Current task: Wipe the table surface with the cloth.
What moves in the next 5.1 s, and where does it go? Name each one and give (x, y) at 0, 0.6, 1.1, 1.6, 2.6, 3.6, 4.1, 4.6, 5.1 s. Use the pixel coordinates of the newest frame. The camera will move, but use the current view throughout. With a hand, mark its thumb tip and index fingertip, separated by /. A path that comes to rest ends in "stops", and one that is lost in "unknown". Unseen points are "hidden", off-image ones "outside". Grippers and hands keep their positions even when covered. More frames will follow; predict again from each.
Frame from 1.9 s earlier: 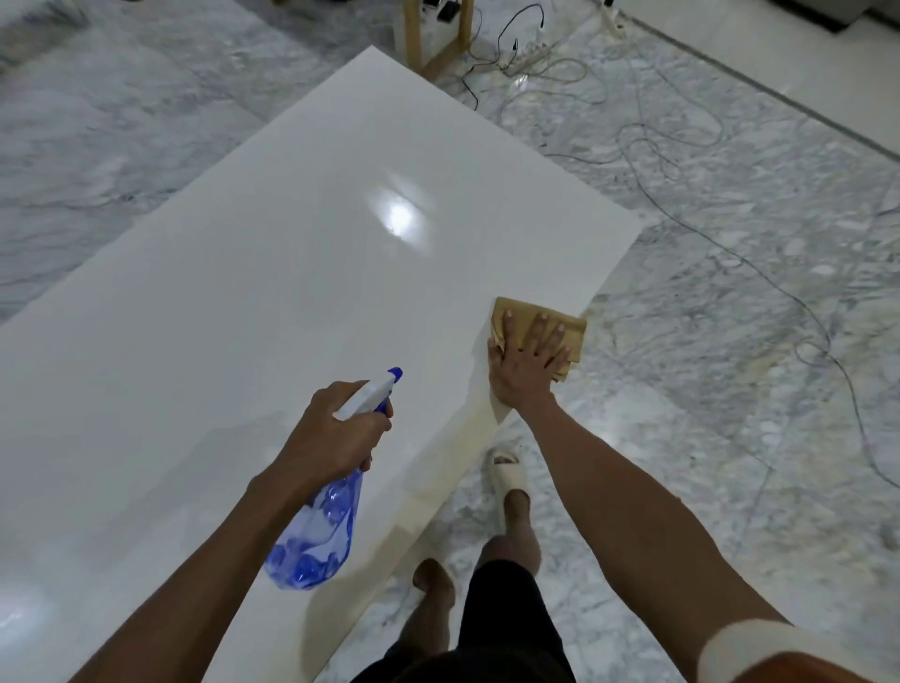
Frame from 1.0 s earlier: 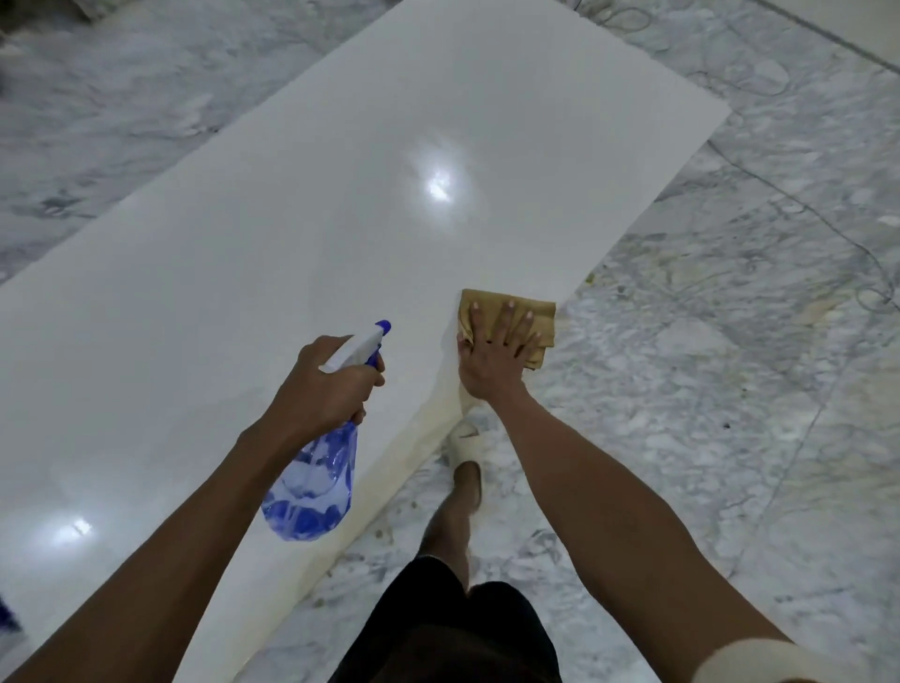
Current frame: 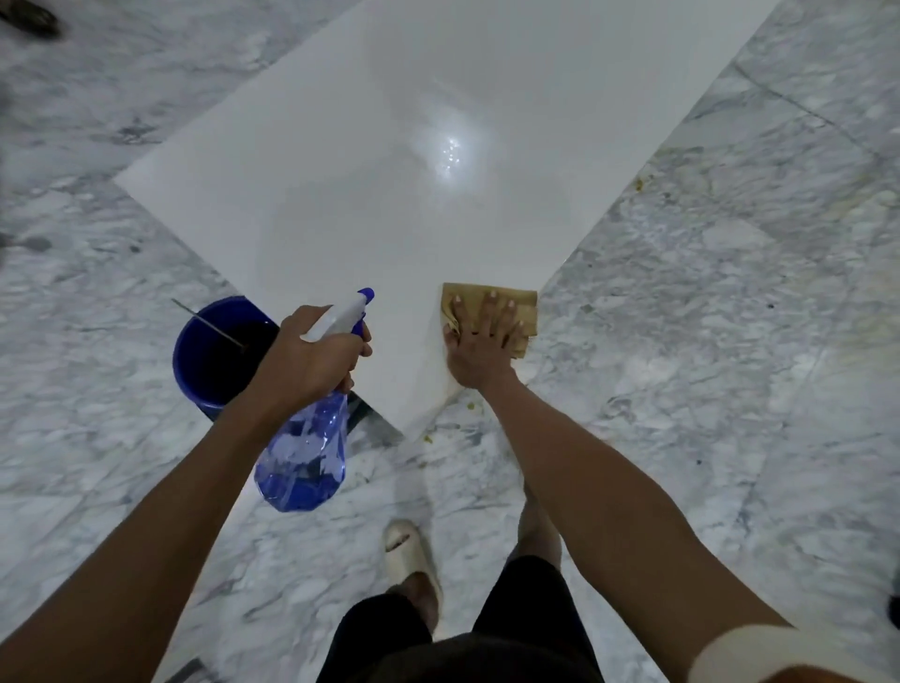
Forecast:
blue spray bottle: (309, 420) (232, 518) (247, 521) (498, 333) outside outside outside outside outside
folded tan cloth: (489, 318) (422, 397) (417, 415) (680, 231) outside outside outside outside (743, 24)
left hand: (346, 344)/(356, 349) (279, 448)/(302, 430) (306, 443)/(328, 433) (588, 253)/(588, 256) outside outside outside outside outside
right hand: (445, 313)/(452, 298) (376, 418)/(388, 397) (433, 390)/(415, 385) (779, 196)/(698, 193) outside outside outside outside (705, 29)/(719, 13)

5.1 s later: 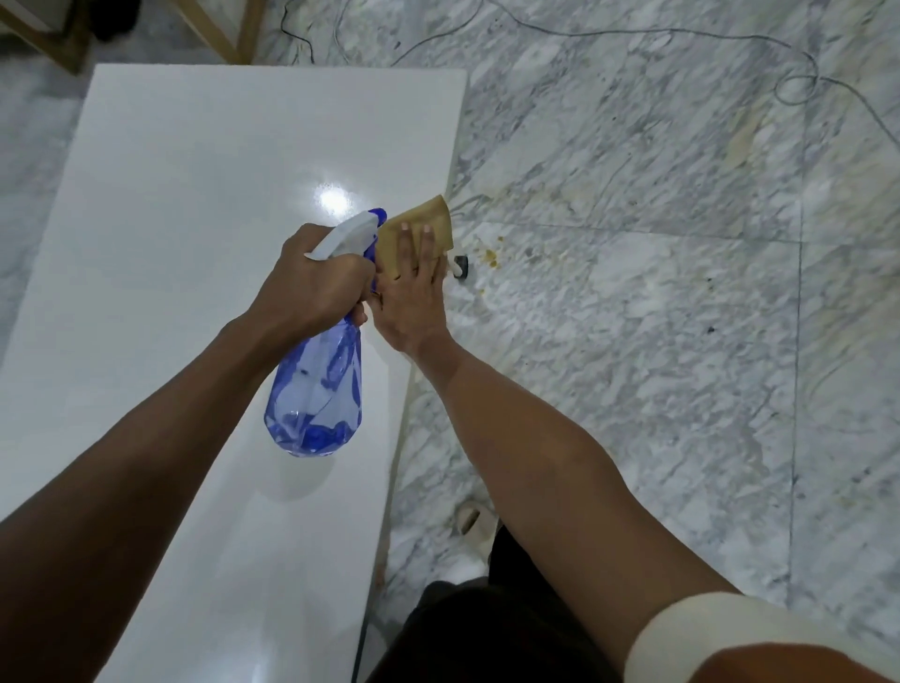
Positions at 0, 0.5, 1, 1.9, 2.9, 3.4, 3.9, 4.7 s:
blue spray bottle: (319, 355) (263, 565) outside outside outside outside outside outside
folded tan cloth: (413, 238) (374, 377) (358, 473) (322, 649) outside outside outside outside
left hand: (351, 274)/(360, 283) (292, 490)/(302, 466) (278, 637)/(289, 614) outside outside outside outside outside
right hand: (366, 284)/(373, 246) (335, 423)/(341, 383) (314, 524)/(320, 481) outside/(282, 665) outside outside outside outside

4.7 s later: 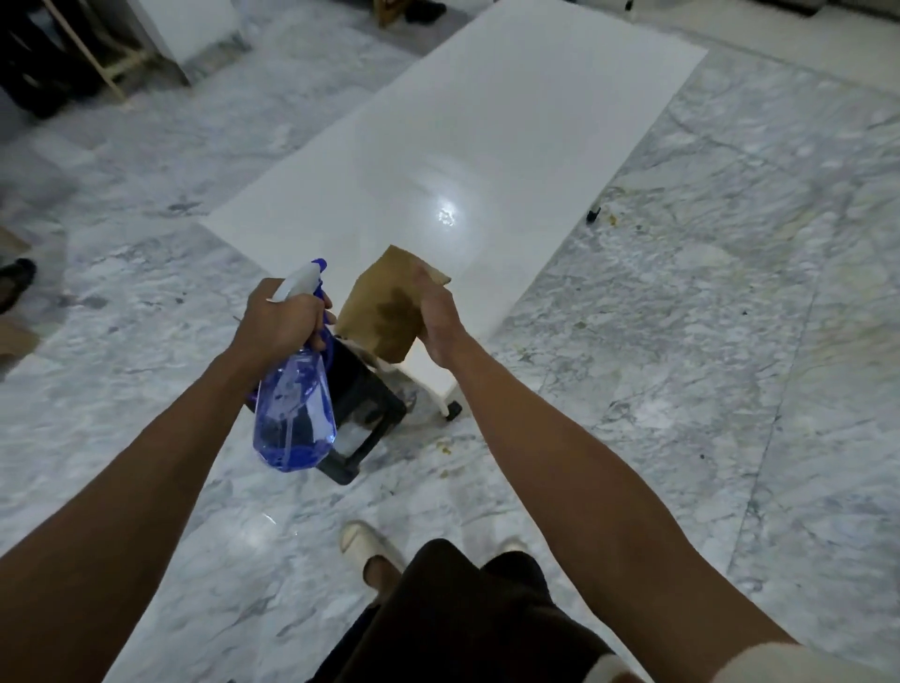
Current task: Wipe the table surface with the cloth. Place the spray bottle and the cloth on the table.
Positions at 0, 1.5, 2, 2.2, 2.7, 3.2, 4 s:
blue spray bottle: (297, 380) outside (3, 25) (83, 10) (252, 24) (322, 77) (315, 114)
folded tan cloth: (390, 303) (1, 115) (115, 37) (180, 34) (292, 92) (273, 164) (290, 193)
left hand: (309, 316)/(322, 318) outside outside outside (276, 6)/(278, 16) (340, 72)/(339, 74) (326, 116)/(335, 112)
right hand: (410, 267)/(405, 277) outside/(1, 106) (117, 12)/(128, 28) (183, 11)/(197, 29) (299, 81)/(308, 91) (277, 156)/(285, 170) (305, 160)/(314, 200)

